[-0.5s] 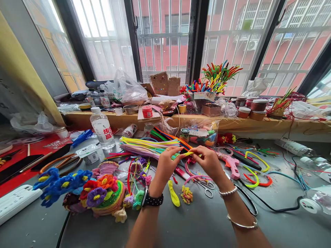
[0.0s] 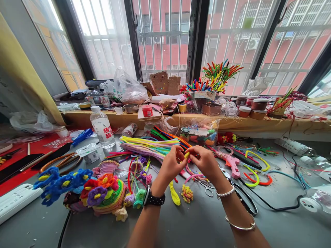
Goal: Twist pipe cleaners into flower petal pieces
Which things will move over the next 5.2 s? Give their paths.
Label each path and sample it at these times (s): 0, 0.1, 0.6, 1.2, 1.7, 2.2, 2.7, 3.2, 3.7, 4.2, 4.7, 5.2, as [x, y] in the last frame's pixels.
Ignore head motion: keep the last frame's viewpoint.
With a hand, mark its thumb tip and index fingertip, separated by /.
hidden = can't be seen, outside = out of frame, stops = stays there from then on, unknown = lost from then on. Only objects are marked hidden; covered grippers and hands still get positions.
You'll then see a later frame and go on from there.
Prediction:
folded yellow pipe cleaner petal: [187, 157] [185, 157] [181, 153] [180, 153] [179, 153] [180, 153] [187, 155] [188, 153] [185, 153] [182, 151] [181, 151] [185, 153]
short yellow pipe cleaner: hidden hidden [204, 160] [210, 146] [193, 149] [191, 150] [191, 149] [189, 150] [187, 152] [186, 151] [189, 150] [193, 149]
left hand: [188, 159]/[185, 152] [188, 158]/[184, 149] [180, 150]/[174, 145] [180, 149]/[175, 145] [178, 148]/[178, 144] [182, 151]/[178, 142] [187, 155]/[178, 137] [189, 156]/[181, 144] [184, 148]/[184, 160] [184, 149]/[184, 159] [182, 146]/[185, 157] [188, 150]/[190, 161]
right hand: [190, 155]/[185, 153] [191, 155]/[188, 150] [207, 167]/[205, 168] [212, 150]/[211, 144] [198, 152]/[198, 153] [201, 151]/[200, 153] [193, 151]/[196, 154] [193, 152]/[189, 150] [189, 155]/[188, 152] [192, 154]/[191, 156] [193, 154]/[193, 150] [196, 146]/[195, 147]

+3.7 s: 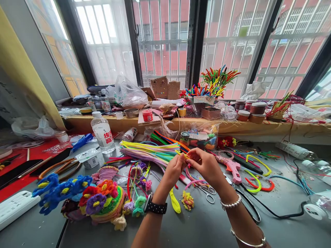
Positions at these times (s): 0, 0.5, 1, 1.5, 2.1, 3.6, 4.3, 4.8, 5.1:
folded yellow pipe cleaner petal: [185, 158] [182, 156] [181, 156] [185, 159] [191, 162] [194, 174] [188, 161] [186, 156] [186, 155]
short yellow pipe cleaner: [187, 157] [186, 156] [189, 155] [193, 154] [192, 155] [192, 164] [189, 152] [186, 150] [187, 150]
left hand: [184, 153]/[184, 165] [184, 154]/[184, 165] [182, 151]/[185, 162] [188, 155]/[190, 167] [191, 160]/[189, 172] [198, 173]/[190, 186] [189, 155]/[189, 168] [187, 157]/[188, 161] [184, 157]/[187, 160]
right hand: [189, 160]/[188, 157] [192, 159]/[191, 161] [193, 159]/[193, 155] [196, 151]/[195, 152] [194, 153]/[194, 158] [191, 158]/[190, 163] [191, 156]/[191, 157] [191, 152]/[191, 153] [190, 151]/[191, 152]

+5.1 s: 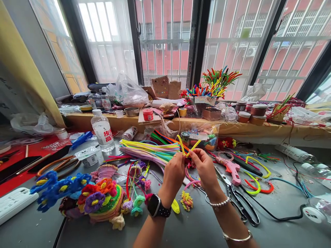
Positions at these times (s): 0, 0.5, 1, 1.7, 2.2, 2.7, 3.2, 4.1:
folded yellow pipe cleaner petal: [186, 156] [189, 157] [191, 159] [190, 159] [191, 159] [191, 158] stops
short yellow pipe cleaner: [187, 150] [189, 150] [191, 148] [193, 146] [197, 149] [197, 147] [198, 150] [199, 151]
left hand: [184, 157]/[187, 161] [186, 159]/[189, 162] [191, 162]/[192, 167] [192, 162]/[189, 164] [191, 161]/[189, 166] [190, 161]/[189, 166] [188, 161]/[187, 161] [187, 161]/[189, 157]
right hand: [191, 151]/[191, 153] [191, 152]/[192, 154] [194, 152]/[193, 154] [194, 153]/[194, 153] [197, 151]/[194, 147] [197, 150]/[195, 146] [191, 155]/[191, 158] [190, 155]/[191, 159]

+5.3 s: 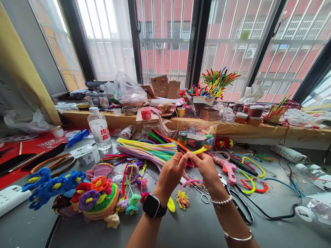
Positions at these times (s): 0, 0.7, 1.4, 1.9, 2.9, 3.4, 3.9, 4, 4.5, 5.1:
folded yellow pipe cleaner petal: [186, 156] [186, 157] [179, 172] [174, 158] [171, 156] [170, 156] [181, 158] [167, 154] [167, 154] [174, 152]
short yellow pipe cleaner: [197, 152] [197, 152] [198, 150] [192, 155] [193, 159] [194, 155] [191, 166] [190, 156] [185, 157] [186, 164]
left hand: [184, 162]/[188, 157] [186, 161]/[186, 158] [185, 159]/[189, 168] [186, 158]/[187, 155] [181, 154]/[180, 154] [181, 154]/[182, 154] [182, 153]/[181, 163] [180, 152]/[180, 162] [180, 153]/[180, 155] [185, 157]/[185, 158]
right hand: [188, 153]/[189, 158] [188, 153]/[189, 157] [191, 155]/[190, 157] [187, 155]/[189, 159] [186, 158]/[184, 159] [185, 155]/[183, 159] [186, 160]/[181, 160] [185, 158]/[182, 158] [189, 160]/[187, 161] [195, 152]/[195, 156]

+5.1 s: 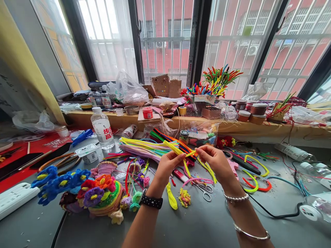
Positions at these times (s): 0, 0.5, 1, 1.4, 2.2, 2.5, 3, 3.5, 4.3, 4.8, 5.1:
folded yellow pipe cleaner petal: [176, 150] [180, 154] [184, 163] [193, 151] [190, 143] [189, 143] [194, 144] [189, 144] [195, 151] stops
short yellow pipe cleaner: [187, 162] [189, 169] [191, 185] [191, 172] [181, 153] [181, 155] [185, 161] [181, 159] [184, 162] [186, 164] [186, 165]
left hand: [186, 155]/[186, 156] [191, 162]/[190, 166] [197, 178]/[195, 185] [191, 164]/[193, 166] [185, 152]/[185, 149] [186, 152]/[188, 153] [189, 153]/[185, 162] [187, 152]/[188, 156] [192, 157]/[190, 163] stops
right hand: [196, 151]/[196, 154] [192, 152]/[192, 155] [186, 163]/[187, 168] [193, 150]/[192, 154] [189, 150]/[189, 148] [189, 151]/[187, 151] [191, 150]/[191, 153] [190, 149]/[189, 149] [203, 145]/[202, 149] [202, 147]/[201, 150] [202, 145]/[200, 146]

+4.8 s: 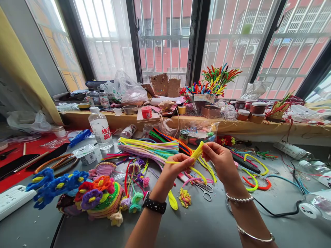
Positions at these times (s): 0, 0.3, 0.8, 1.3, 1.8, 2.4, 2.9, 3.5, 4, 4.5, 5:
folded yellow pipe cleaner petal: [197, 152] [196, 152] [184, 144] [192, 147] [197, 147] [198, 151] [195, 158] [193, 159] [192, 153] [192, 151] [185, 158]
short yellow pipe cleaner: [186, 164] [186, 165] [182, 156] [183, 160] [185, 159] [184, 156] [187, 154] [188, 156] hidden hidden hidden
left hand: [194, 160]/[192, 165] [193, 159]/[190, 164] [184, 151]/[184, 153] [192, 157]/[191, 162] [193, 159]/[192, 154] [192, 160]/[193, 157] [194, 163]/[195, 167] [193, 164]/[198, 174] [191, 161]/[187, 163] [187, 154]/[187, 157] [184, 157]/[183, 161]
right hand: [202, 147]/[201, 150] [202, 145]/[200, 146] [190, 154]/[188, 153] [193, 150]/[193, 155] [197, 147]/[196, 151] [199, 147]/[196, 153] [194, 154]/[195, 163] [192, 160]/[189, 161] [189, 152]/[188, 157] [192, 150]/[192, 152] [191, 158]/[187, 153]

